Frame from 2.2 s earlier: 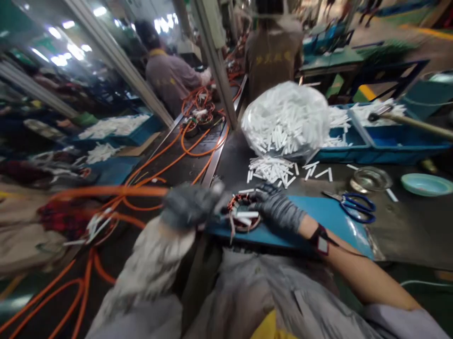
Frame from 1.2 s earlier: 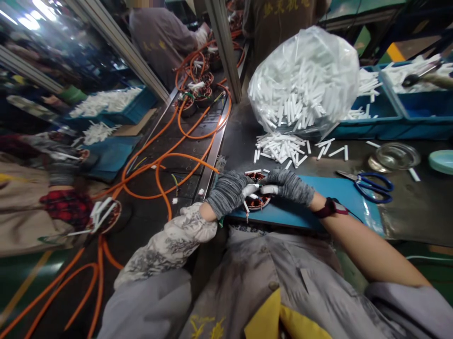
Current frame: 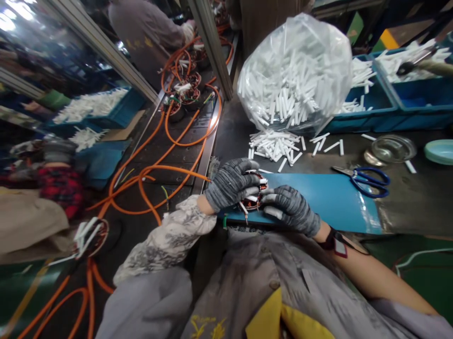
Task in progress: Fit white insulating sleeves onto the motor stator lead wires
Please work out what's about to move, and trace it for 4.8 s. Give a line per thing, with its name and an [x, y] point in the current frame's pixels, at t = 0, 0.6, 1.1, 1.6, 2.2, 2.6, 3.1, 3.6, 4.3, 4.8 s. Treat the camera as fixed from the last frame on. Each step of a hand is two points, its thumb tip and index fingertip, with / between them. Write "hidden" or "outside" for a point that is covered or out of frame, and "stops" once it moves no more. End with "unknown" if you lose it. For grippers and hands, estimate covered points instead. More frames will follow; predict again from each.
copper-wound stator with orange cable: [252, 192] [250, 193] [252, 193] [253, 193] [257, 192] [254, 191] [245, 183] stops
white insulating sleeve: [331, 147] [331, 147] [331, 147] [331, 147] [331, 147] [317, 155] [298, 166] [272, 187] [259, 190] [257, 190]
left hand: [259, 187]/[260, 177] [250, 192]/[261, 182] [253, 199]/[252, 197] [250, 200]/[255, 199] [269, 194]/[269, 179] [244, 210]/[250, 185] [260, 198]/[251, 169] [245, 191]/[251, 182] [247, 190]/[253, 187] [247, 192]/[254, 187]
right hand: [266, 208]/[260, 203] [256, 193]/[248, 188] [254, 195]/[252, 194] [257, 196]/[251, 194] [274, 188]/[272, 182] [322, 158]/[321, 155] [304, 166]/[304, 160] [280, 192]/[273, 188] [271, 182]/[277, 197] [283, 186]/[281, 183]

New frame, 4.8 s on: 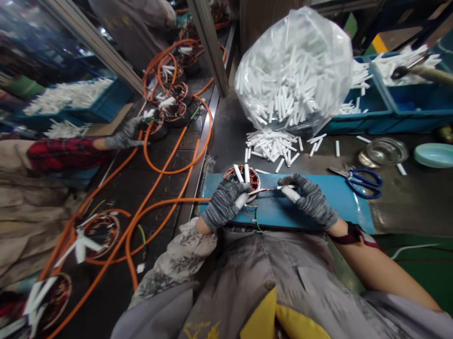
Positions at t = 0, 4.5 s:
copper-wound stator with orange cable: [242, 184] [63, 261]
left hand: [245, 193]/[251, 189] [198, 219]/[207, 213]
right hand: [282, 188]/[279, 184] [260, 191]/[247, 180]

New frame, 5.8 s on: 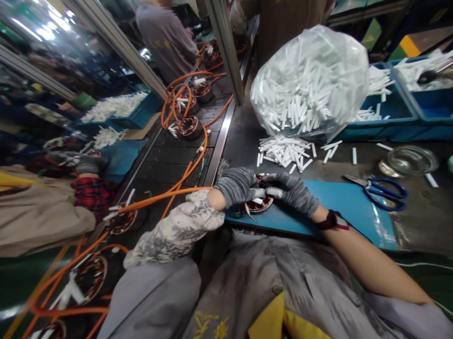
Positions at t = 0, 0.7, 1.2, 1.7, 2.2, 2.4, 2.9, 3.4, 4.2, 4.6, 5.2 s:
copper-wound stator with orange cable: [258, 195] [258, 192] [257, 193] [259, 195] [258, 192] [257, 191] [251, 189] stops
white insulating sleeve: [355, 156] [355, 156] [355, 156] [355, 156] [355, 156] [345, 153] [279, 189] [269, 193] [258, 197] stops
left hand: [265, 191]/[253, 188] [263, 191]/[268, 180] [258, 192]/[265, 188] [262, 195]/[266, 185] [238, 215]/[255, 186] [253, 212]/[256, 179] [244, 202]/[245, 185] [243, 203]/[249, 194] [251, 206]/[256, 196] [254, 202]/[257, 195] [254, 203]/[255, 196]
right hand: [265, 188]/[261, 181] [271, 201]/[264, 191] [263, 195]/[254, 186] [263, 196]/[265, 189] [334, 161]/[342, 157] [336, 161]/[341, 160] [285, 195]/[282, 189] unknown

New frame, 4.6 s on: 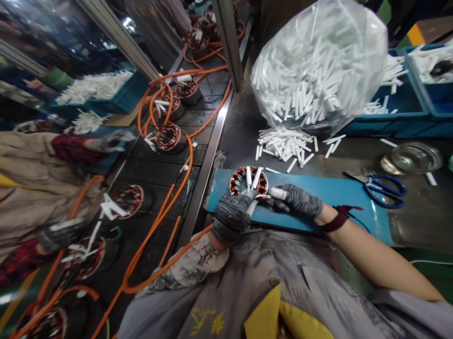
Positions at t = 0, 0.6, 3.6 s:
copper-wound stator with orange cable: [248, 186] [248, 186] [125, 195]
left hand: [253, 198]/[256, 191] [253, 199]/[254, 192] [181, 189]/[182, 178]

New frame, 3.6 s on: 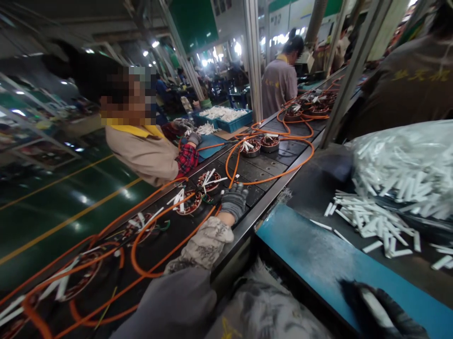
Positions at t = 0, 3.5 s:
copper-wound stator with orange cable: [269, 143] [302, 237]
left hand: [243, 200]/[246, 192] [297, 257]/[307, 236]

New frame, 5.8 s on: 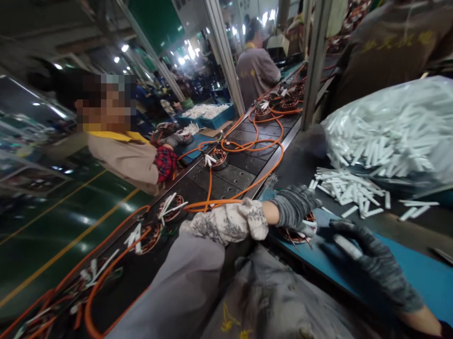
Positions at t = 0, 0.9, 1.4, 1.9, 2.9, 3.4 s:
copper-wound stator with orange cable: [297, 227] [295, 225] [298, 222] [294, 225] [293, 205] [294, 205]
white insulating sleeve: hidden hidden hidden hidden [388, 198] [321, 206]
left hand: [312, 232]/[321, 204] [301, 224]/[306, 219] [295, 209]/[311, 202] [304, 221]/[309, 217] [301, 223]/[302, 197] [303, 222]/[305, 197]
right hand: [332, 238]/[330, 226] [307, 224]/[298, 222] [302, 218]/[293, 213] unknown

